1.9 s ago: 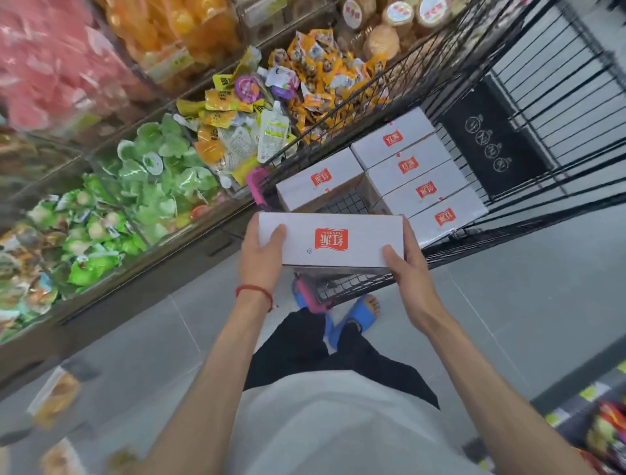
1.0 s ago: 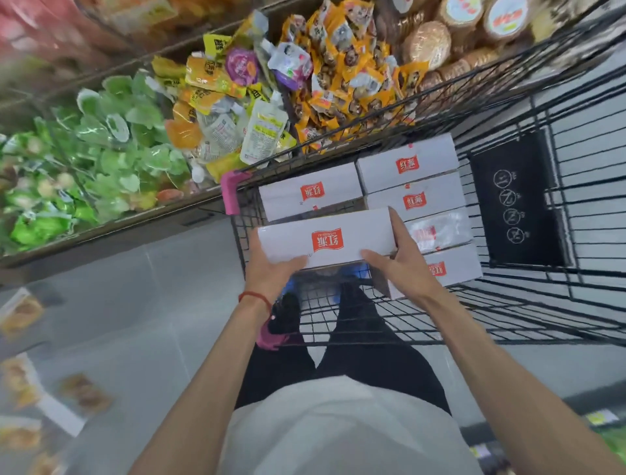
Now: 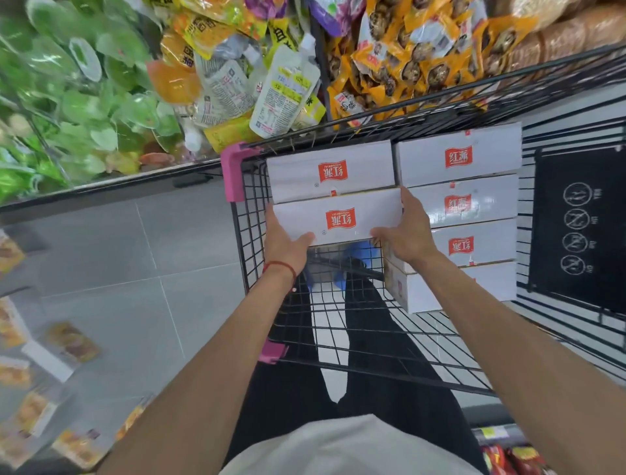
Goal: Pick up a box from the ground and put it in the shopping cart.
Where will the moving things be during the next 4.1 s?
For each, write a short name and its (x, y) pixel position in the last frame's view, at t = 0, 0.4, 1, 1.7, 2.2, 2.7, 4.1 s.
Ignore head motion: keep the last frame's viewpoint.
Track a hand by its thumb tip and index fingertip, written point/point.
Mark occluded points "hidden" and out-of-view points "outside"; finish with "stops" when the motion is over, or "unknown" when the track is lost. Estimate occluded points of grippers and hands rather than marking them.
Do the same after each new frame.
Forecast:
left hand: (310, 236)/(278, 203) (309, 234)/(277, 206) (309, 235)/(278, 207) (278, 264)/(276, 229) (229, 375)/(215, 349) outside outside
right hand: (368, 233)/(389, 195) (372, 233)/(386, 195) (357, 266)/(371, 219) (337, 273)/(343, 249) (291, 369)/(282, 343) outside outside

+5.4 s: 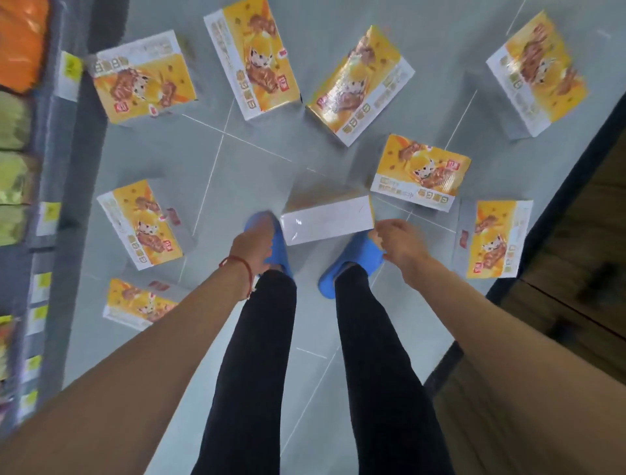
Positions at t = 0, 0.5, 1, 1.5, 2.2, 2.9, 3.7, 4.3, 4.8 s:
white and yellow snack box: (327, 214) (328, 220) (323, 215) (342, 212) hidden hidden outside outside outside
right hand: (375, 226)/(373, 229) (356, 192)/(358, 203) (360, 203)/(357, 206) (417, 237)/(438, 191) unknown

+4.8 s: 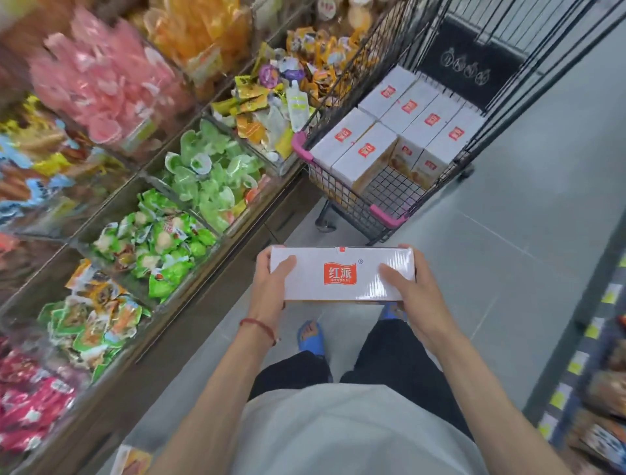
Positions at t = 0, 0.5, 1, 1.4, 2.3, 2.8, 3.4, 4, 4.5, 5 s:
white and yellow snack box: (341, 274) (413, 187) (412, 141) (409, 119) (401, 151) (389, 168) stops
left hand: (292, 257)/(287, 248) (367, 171)/(356, 167) (365, 136)/(360, 130) (366, 123)/(359, 120) (374, 166)/(362, 166) (366, 181)/(356, 184) (376, 172)/(366, 167) (413, 205)/(399, 209) (451, 300)/(434, 299) outside
right hand: (382, 266)/(392, 250) (453, 170)/(460, 152) (450, 122)/(457, 103) (441, 88)/(443, 73) (418, 134)/(408, 119) (406, 153)/(400, 136) (411, 152)/(401, 150) (429, 167)/(417, 170) (452, 238)/(439, 241) (423, 436)/(410, 441)

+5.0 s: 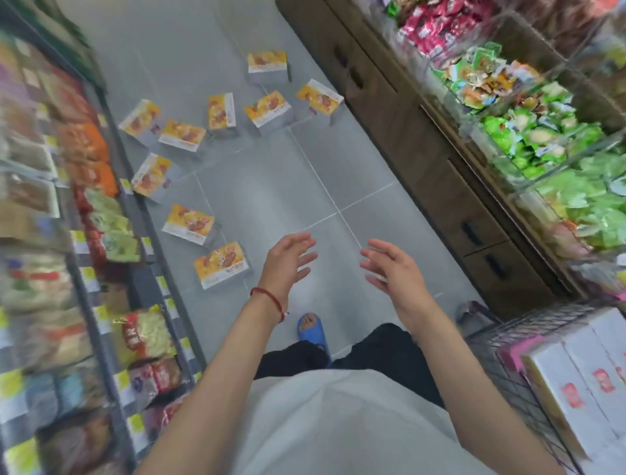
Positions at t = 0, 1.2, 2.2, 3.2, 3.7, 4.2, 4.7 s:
white and yellow snack box: (269, 111) (269, 111) (269, 111) (268, 110) (273, 118) (264, 92) (252, 46)
left hand: (308, 242)/(314, 235) (240, 21)/(242, 18) (234, 1)/(236, 6) (250, 104)/(250, 111) (251, 102)/(255, 114) (241, 79)/(244, 82) (221, 25)/(219, 33)
right hand: (369, 253)/(366, 243) (282, 9)/(280, 9) outside (277, 91)/(278, 90) (266, 92)/(276, 99) (258, 65)/(272, 69) (255, 18)/(265, 17)

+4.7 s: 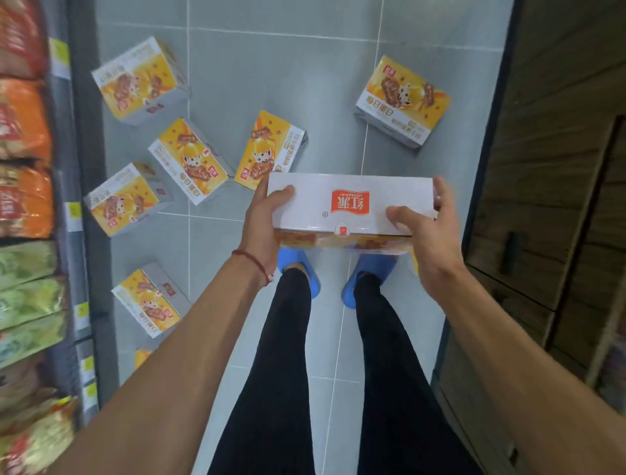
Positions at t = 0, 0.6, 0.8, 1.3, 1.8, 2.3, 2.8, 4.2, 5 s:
white and yellow snack box: (350, 211) (414, 248) (410, 271) (379, 420) outside outside outside outside outside
left hand: (294, 191)/(288, 172) (335, 205)/(307, 162) (311, 202)/(293, 145) (317, 378)/(354, 242) outside outside outside outside outside
right hand: (388, 209)/(423, 182) (473, 307)/(576, 243) (476, 355)/(620, 294) outside outside outside outside outside outside

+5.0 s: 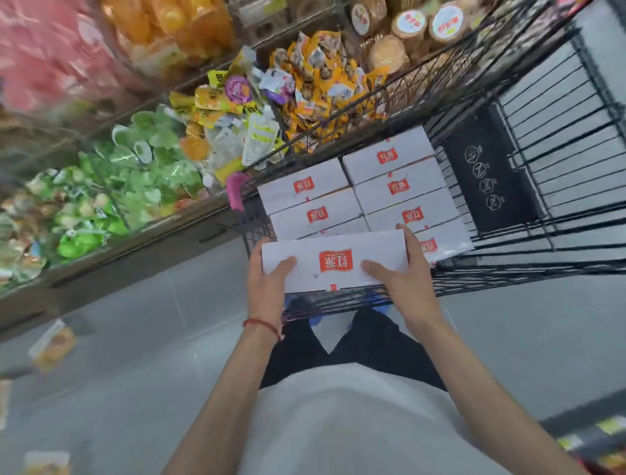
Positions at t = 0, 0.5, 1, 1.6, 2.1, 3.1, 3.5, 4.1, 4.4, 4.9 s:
white and yellow snack box: (335, 261) (347, 271) (345, 271) (330, 277) (328, 279) (337, 278) (334, 278) (338, 287) stops
left hand: (293, 261)/(278, 241) (308, 271)/(292, 262) (309, 273)/(296, 264) (295, 284)/(284, 272) (294, 282)/(277, 273) (303, 294)/(300, 279) (304, 296)/(298, 283) (284, 327)/(282, 312) (266, 373)/(262, 359) outside
right hand: (363, 262)/(397, 224) (372, 268)/(395, 236) (367, 269)/(387, 238) (353, 277)/(372, 241) (355, 282)/(364, 252) (364, 280)/(362, 270) (349, 291)/(350, 278) (335, 292)/(328, 283) (300, 336)/(290, 327) outside

